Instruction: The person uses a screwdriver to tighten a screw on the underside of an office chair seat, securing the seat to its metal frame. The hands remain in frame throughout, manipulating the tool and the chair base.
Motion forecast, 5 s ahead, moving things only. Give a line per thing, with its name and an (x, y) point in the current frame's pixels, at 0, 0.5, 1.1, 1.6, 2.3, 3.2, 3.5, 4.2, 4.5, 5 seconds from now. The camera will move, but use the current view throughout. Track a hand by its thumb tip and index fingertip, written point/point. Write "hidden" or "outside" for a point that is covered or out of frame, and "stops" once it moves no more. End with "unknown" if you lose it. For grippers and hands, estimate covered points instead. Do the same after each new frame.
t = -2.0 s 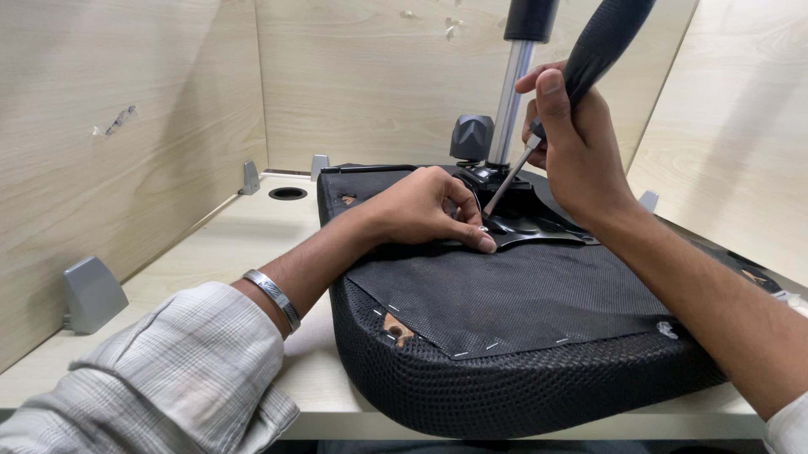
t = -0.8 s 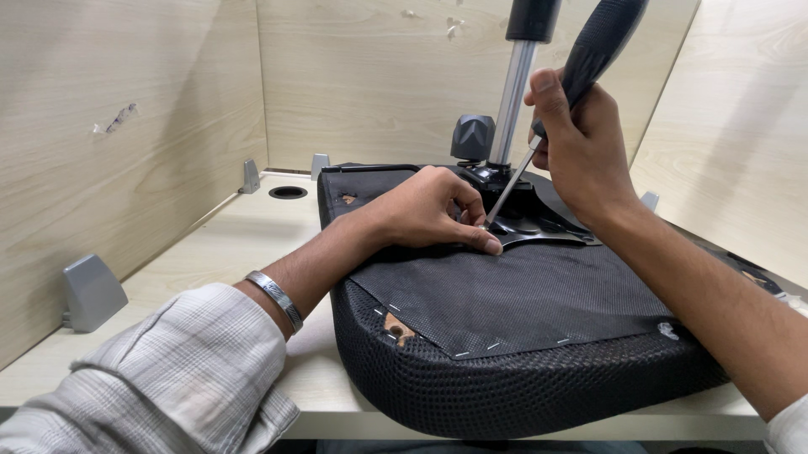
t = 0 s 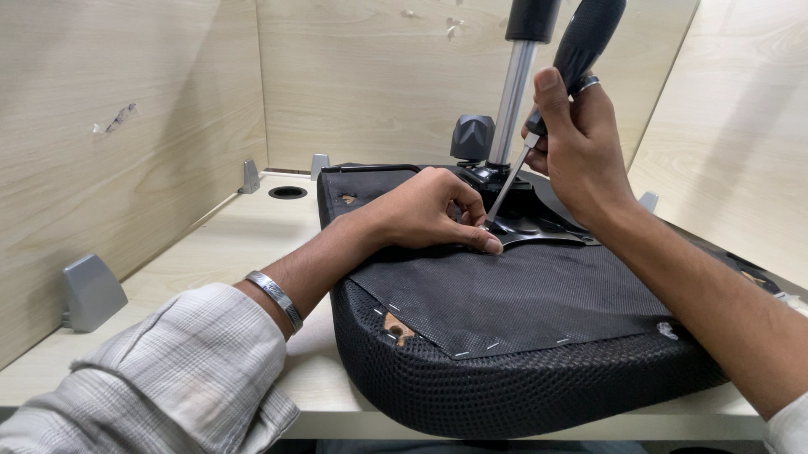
black-handled screwdriver: (550, 98) (554, 99) (545, 98) (540, 104) (526, 102) (517, 97) (523, 98) (539, 94) (547, 93) (537, 96)
left hand: (493, 254)/(467, 241) (493, 253)/(463, 241) (503, 224)/(490, 225) (495, 211)/(500, 209) (494, 211)/(500, 213) (495, 208)/(498, 210) (495, 207)/(503, 214) (487, 242)/(500, 221) (487, 244)/(492, 226) (495, 246)/(477, 233)
right hand: (548, 78)/(544, 116) (549, 76)/(549, 112) (539, 81)/(546, 126) (542, 80)/(534, 113) (518, 90)/(515, 111) (516, 106)/(519, 62) (525, 101)/(543, 40) (539, 84)/(549, 51) (547, 81)/(561, 50) (536, 84)/(549, 51)

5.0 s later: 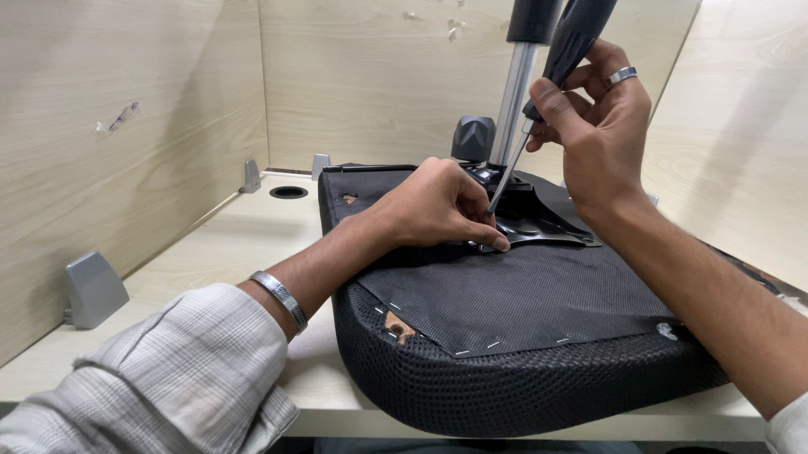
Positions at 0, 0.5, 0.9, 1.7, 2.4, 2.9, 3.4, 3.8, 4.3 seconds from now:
black-handled screwdriver: (542, 96) (540, 97) (541, 95) (545, 93) (552, 97) (564, 89) (575, 86) (623, 81) (703, 98)
small metal screw: hidden hidden hidden hidden (488, 232) (484, 233) (484, 214) hidden hidden
left hand: (499, 246)/(481, 232) (486, 243)/(483, 233) (501, 250)/(464, 239) (498, 246)/(478, 233) (490, 244)/(485, 235) (499, 228)/(473, 225) (489, 203)/(495, 199) (537, 175)/(529, 181) (591, 153)/(585, 157)
right hand: (541, 84)/(554, 51) (541, 82)/(562, 47) (535, 83)/(560, 38) (536, 91)/(563, 48) (544, 89)/(570, 45) (558, 75)/(591, 48) (576, 69)/(613, 31) (617, 73)/(668, 36) (683, 106)/(735, 88)

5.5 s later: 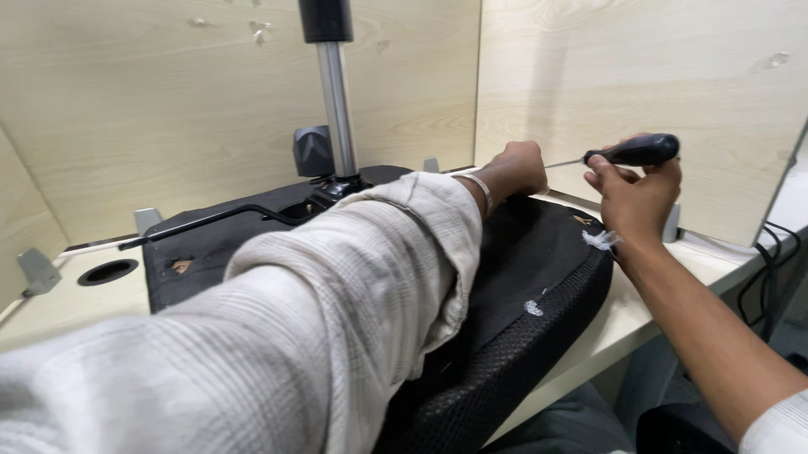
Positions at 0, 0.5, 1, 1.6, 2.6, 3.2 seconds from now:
black-handled screwdriver: (612, 155) (681, 154) (707, 156) (643, 127) (473, 205) (475, 203)
left hand: (542, 187)/(529, 173) (523, 187)/(514, 174) (535, 213)/(509, 207) (429, 136)/(412, 151) (364, 205)/(354, 195) (359, 197)/(352, 191)
right hand: (593, 157)/(626, 139) (659, 156)/(680, 144) (686, 157)/(703, 150) (626, 130)/(633, 132) (454, 232)/(472, 201) (453, 224)/(477, 206)

